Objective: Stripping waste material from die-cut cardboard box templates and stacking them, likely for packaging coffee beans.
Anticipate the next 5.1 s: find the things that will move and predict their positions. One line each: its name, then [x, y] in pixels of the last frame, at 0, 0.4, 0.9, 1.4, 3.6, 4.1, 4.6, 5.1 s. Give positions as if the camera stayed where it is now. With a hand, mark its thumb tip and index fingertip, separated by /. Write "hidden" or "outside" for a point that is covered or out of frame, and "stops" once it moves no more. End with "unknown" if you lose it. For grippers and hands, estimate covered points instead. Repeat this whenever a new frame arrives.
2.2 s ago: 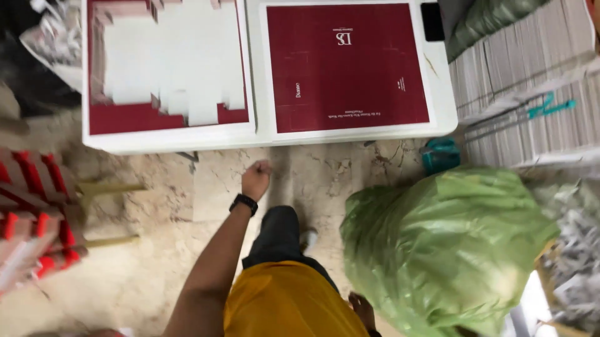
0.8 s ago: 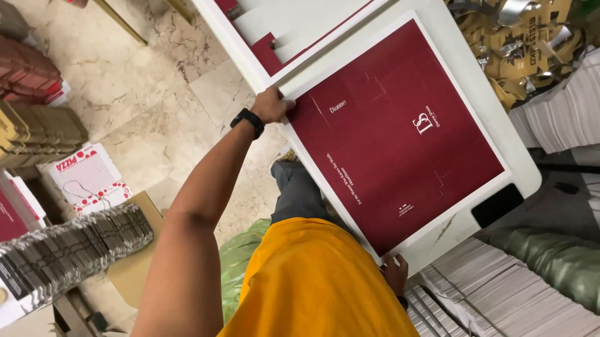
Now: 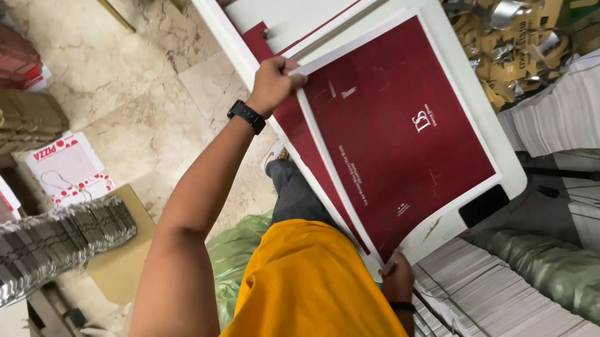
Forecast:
bunch of maroon printed sheets with white borders: [394, 139] [388, 137] [405, 133] [439, 109] [423, 177] [423, 177] hidden hidden
maroon die-cut box blank: hidden hidden [356, 166] [373, 147] hidden outside outside outside
left hand: [304, 79]/[299, 73] [283, 87]/[283, 91] [315, 157]/[298, 138] [310, 158]/[300, 137] outside outside outside outside
right hand: [390, 260]/[388, 257] [397, 253]/[393, 246] [492, 255]/[490, 257] [556, 252]/[523, 227] unknown

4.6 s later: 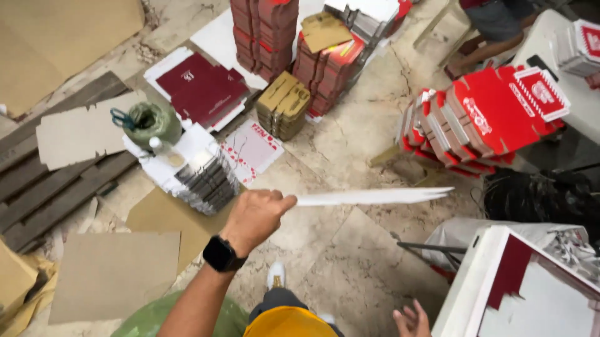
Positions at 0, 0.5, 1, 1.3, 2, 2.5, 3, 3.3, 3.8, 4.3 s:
maroon die-cut box blank: [361, 197] [334, 139] [279, 53] outside [187, 63] [190, 78] [192, 80] [181, 69] stops
left hand: [275, 205]/[284, 207] [246, 140]/[270, 132] [204, 1]/outside [202, 29]/[194, 18] [181, 117]/[180, 120] [183, 124]/[168, 113] stops
right hand: [397, 307]/[415, 304] [374, 170]/[402, 162] [320, 89]/[326, 93] [270, 65]/[272, 67] [238, 94]/[241, 96] [235, 104]/[237, 106] [246, 83]/[248, 82] [239, 78]/[225, 66] [242, 80]/[227, 72] [243, 81]/[228, 73]

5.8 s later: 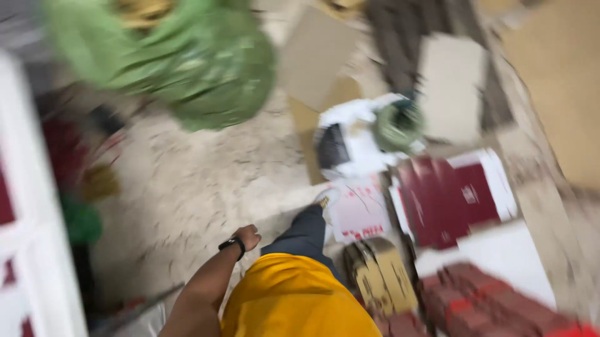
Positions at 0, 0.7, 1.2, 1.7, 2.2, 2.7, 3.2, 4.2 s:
bunch of maroon printed sheets with white borders: hidden [8, 158] [8, 158] [14, 159] [12, 164] [13, 163] [21, 163] [10, 155]
left hand: [260, 235]/[256, 230] [74, 236]/[74, 232] [27, 203]/[22, 212] [17, 217]/[41, 224] [20, 217]/[31, 228] [30, 218]/[40, 228] [41, 215]/[54, 225] outside/[5, 234]
right hand: [381, 287]/[381, 285] [261, 62]/[258, 55] [137, 125]/[142, 121] outside outside outside [6, 79]/[5, 64] [19, 64]/[9, 60]

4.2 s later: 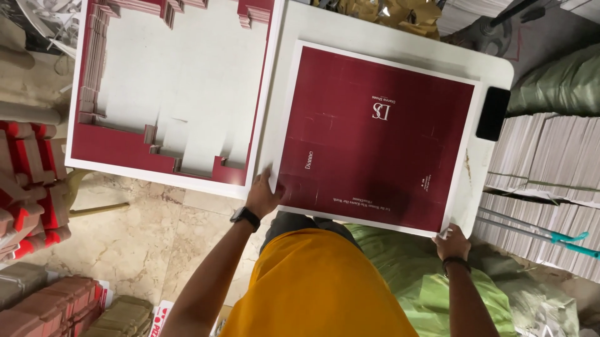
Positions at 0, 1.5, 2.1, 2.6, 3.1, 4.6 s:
bunch of maroon printed sheets with white borders: [375, 140] [378, 138] [377, 131] [375, 132] [362, 129] [361, 127]
left hand: [284, 190]/[269, 167] [294, 152]/[280, 146] [295, 155]/[279, 143] [279, 194]/[269, 190] [300, 204]/[285, 207] [343, 204]/[334, 216]
right hand: [436, 235]/[448, 223] [294, 156]/[298, 172] [364, 180]/[360, 193] [361, 194]/[360, 208] [381, 195]/[385, 206] [359, 214]/[371, 215]

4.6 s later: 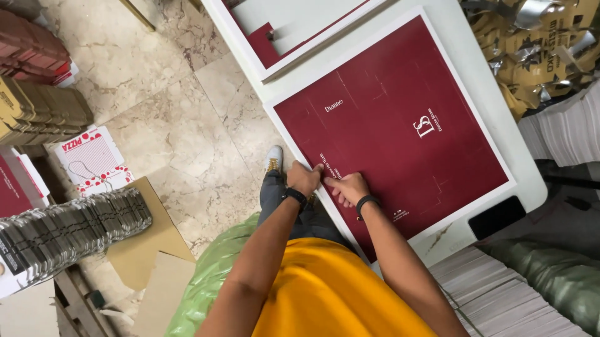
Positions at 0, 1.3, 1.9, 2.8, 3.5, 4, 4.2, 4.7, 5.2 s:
bunch of maroon printed sheets with white borders: [389, 133] [386, 112] [384, 110] [389, 111] [376, 112] [378, 122] [386, 125] [458, 156] [445, 147]
left hand: [321, 164]/[303, 170] [308, 137]/[289, 133] [313, 135]/[298, 130] [309, 138]/[301, 138] [291, 150]/[294, 145] [298, 146]/[294, 149] [299, 145]/[288, 145] [302, 143]/[279, 134] [303, 145]/[280, 136]
right hand: [326, 182]/[333, 195] [298, 126]/[308, 145] [298, 122]/[307, 141] [300, 120]/[306, 139] [304, 170]/[310, 156] [340, 156]/[347, 146] [369, 151]/[375, 141] [500, 127]/[509, 116] [453, 130]/[481, 116]

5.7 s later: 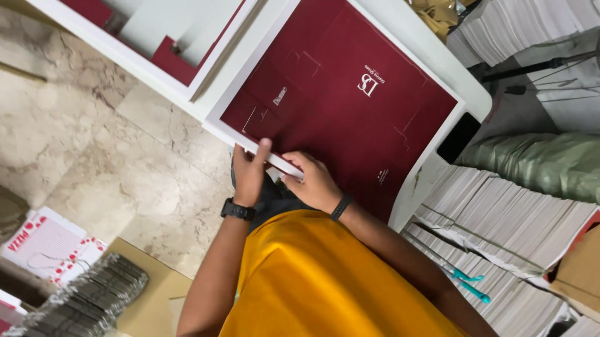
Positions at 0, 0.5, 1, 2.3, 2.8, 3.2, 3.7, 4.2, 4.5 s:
bunch of maroon printed sheets with white borders: [342, 108] [351, 111] [358, 109] [345, 103] [349, 115] [328, 109] [341, 113] [337, 118] [347, 117]
left hand: [264, 140]/[245, 129] [229, 113]/[225, 114] [240, 127]/[227, 128] [242, 107]/[245, 108] [224, 106]/[221, 109] [352, 209]/[383, 174] [353, 219]/[384, 180] [356, 219]/[386, 181] [353, 212]/[384, 181]
right hand: [285, 178]/[284, 154] [279, 182]/[277, 162] [247, 135]/[263, 150] [383, 193]/[393, 198] [393, 216]/[386, 228] [378, 217]/[367, 218] [385, 216]/[376, 224] [385, 213]/[379, 215] [407, 195]/[406, 206]

